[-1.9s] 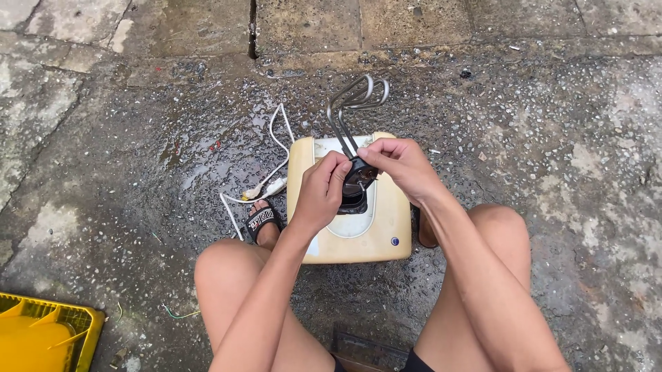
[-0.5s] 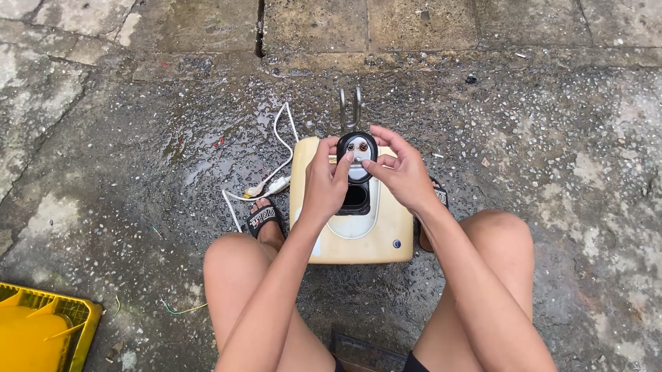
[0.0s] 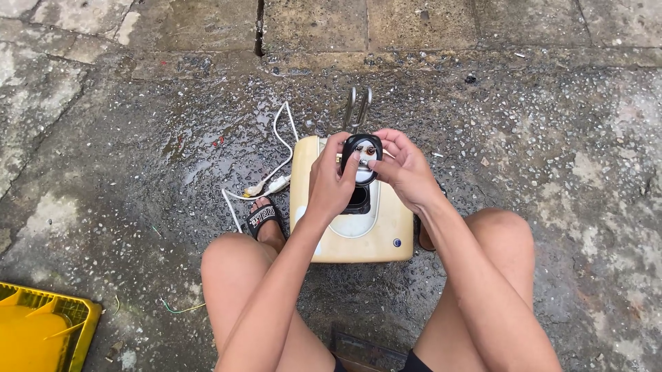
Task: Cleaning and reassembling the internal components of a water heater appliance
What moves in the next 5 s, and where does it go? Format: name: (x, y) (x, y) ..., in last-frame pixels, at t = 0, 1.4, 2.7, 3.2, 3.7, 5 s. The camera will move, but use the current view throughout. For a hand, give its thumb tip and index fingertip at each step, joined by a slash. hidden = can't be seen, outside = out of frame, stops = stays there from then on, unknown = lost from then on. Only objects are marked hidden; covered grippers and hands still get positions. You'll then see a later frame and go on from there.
metal heating element with oval flange: (361, 148) (351, 156) (356, 162) (236, 162) (219, 149) (229, 157)
black rubber gasket ring: (363, 158) (359, 164) (366, 170) (247, 166) (230, 150) (240, 163)
cream water heater body: (352, 202) (352, 202) (352, 202) (356, 204) (371, 203) (353, 199)
left hand: (353, 154)/(350, 139) (334, 140)/(346, 150) (346, 147)/(355, 152) (223, 149)/(233, 151) (208, 145)/(220, 138) (219, 154)/(224, 149)
right hand: (368, 165)/(374, 135) (375, 158)/(365, 147) (373, 149)/(360, 144) (376, 178)/(392, 151) (385, 151)/(409, 135) (367, 224)/(413, 211)

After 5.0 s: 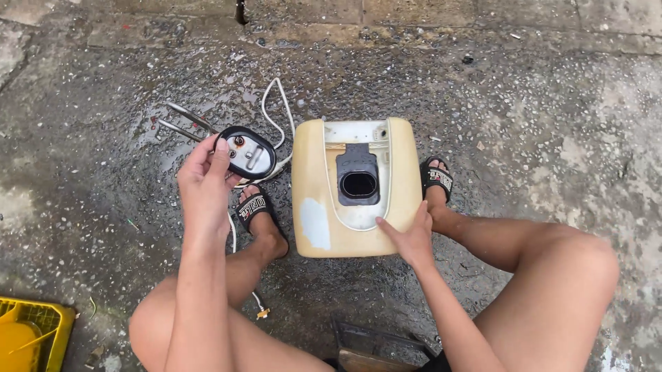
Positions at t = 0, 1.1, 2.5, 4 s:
metal heating element with oval flange: (233, 146) (278, 155) (414, 166) (392, 143)
black rubber gasket ring: (245, 153) (288, 160) (416, 176) (397, 152)
cream water heater body: (357, 187) (370, 178) (400, 180) (400, 180)
left hand: (221, 143)/(226, 136) (266, 149)/(269, 142) (414, 179)/(420, 145) (389, 149)/(389, 128)
right hand: (378, 218)/(423, 202) (403, 162)/(398, 123) (437, 164)/(423, 150) (413, 165)/(415, 151)

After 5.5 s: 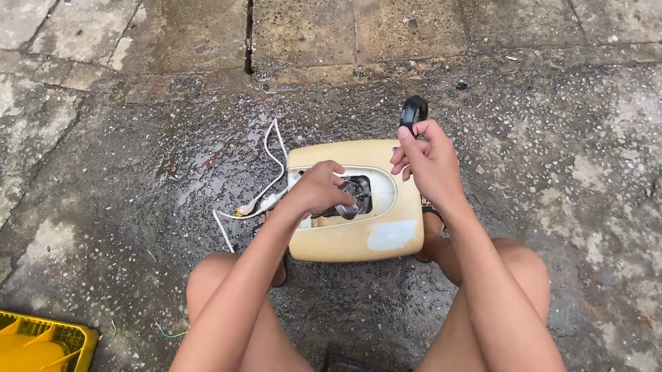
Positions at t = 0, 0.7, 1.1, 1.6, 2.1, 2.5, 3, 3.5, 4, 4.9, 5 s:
metal heating element with oval flange: (349, 196) (337, 171) (341, 171) (346, 187) (351, 195) (350, 195) hidden hidden hidden hidden hidden
black rubber gasket ring: (414, 115) (449, 101) (448, 97) (439, 107) (416, 138) (363, 177) (354, 181) (356, 182) (361, 181) (350, 192) (354, 192)
left hand: (352, 204)/(342, 174) (335, 142)/(329, 147) (339, 144)/(335, 149) (339, 185)/(334, 177) (344, 184)/(338, 172) (345, 192)/(334, 186) (356, 201)/(339, 196) (349, 198)/(345, 191) (349, 194)/(347, 198) stops
right hand: (404, 129)/(405, 137) (436, 114)/(435, 124) (435, 111)/(436, 121) (423, 123)/(427, 132) (401, 154)/(399, 168) (366, 197)/(365, 191) (371, 198)/(370, 193) (373, 201)/(370, 194) (371, 203)/(367, 198) (351, 207)/(360, 209) (351, 205)/(364, 203)

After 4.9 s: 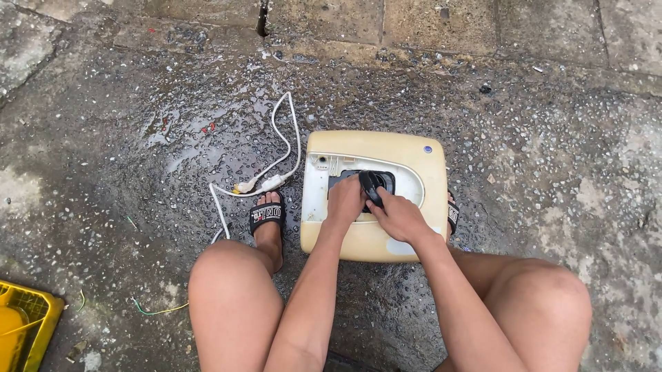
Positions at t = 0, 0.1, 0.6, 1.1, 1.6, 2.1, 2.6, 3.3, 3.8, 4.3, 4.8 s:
left hand: (364, 188)/(362, 189) (367, 188)/(366, 188) (364, 191)/(363, 193) (363, 188)/(367, 188) (365, 189)/(370, 184) (365, 190)/(367, 189) (365, 188)/(367, 193) (364, 187)/(369, 188) (365, 187)/(369, 188) (354, 180)/(357, 177) (366, 187)/(367, 182)
right hand: (372, 205)/(379, 207) (373, 203)/(383, 200) (380, 203)/(389, 207) (379, 209)/(387, 213) (377, 208)/(386, 213) (378, 205)/(388, 212) (378, 210)/(388, 213) (380, 198)/(379, 194) (384, 197)/(379, 193) (381, 195)/(378, 192) (376, 193)/(373, 191)

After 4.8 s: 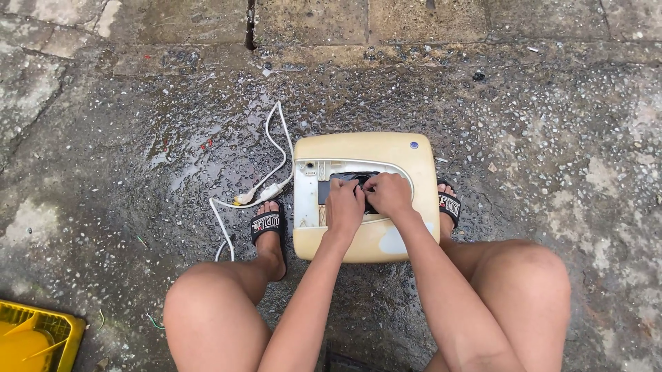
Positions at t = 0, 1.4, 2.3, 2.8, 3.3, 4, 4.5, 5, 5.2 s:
left hand: (356, 189)/(358, 184) (359, 199)/(362, 191) (363, 197)/(362, 191) (372, 209)/(363, 210) (377, 222)/(365, 206) (383, 226)/(363, 204) (393, 230)/(365, 208) (375, 218)/(363, 207) (374, 215)/(362, 208)

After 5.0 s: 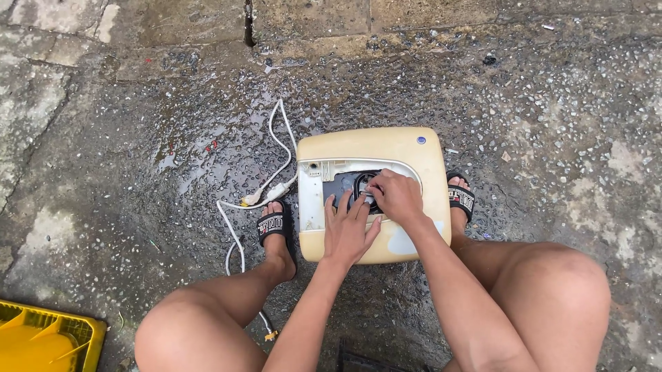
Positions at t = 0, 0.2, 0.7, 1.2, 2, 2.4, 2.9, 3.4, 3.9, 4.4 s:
left hand: (379, 217)/(368, 206) (378, 214)/(366, 207) (362, 188)/(363, 178) (363, 181)/(363, 180) (362, 182)/(362, 183) (362, 184)/(362, 186) (363, 183)/(363, 185) stops
right hand: (373, 189)/(371, 187) (373, 191)/(370, 188) (374, 193)/(373, 190) (390, 184)/(388, 178) (378, 184)/(373, 177) (378, 174)/(376, 176) (375, 172)/(376, 168) (378, 170)/(374, 170) (384, 206)/(374, 208) (371, 213)/(364, 206)

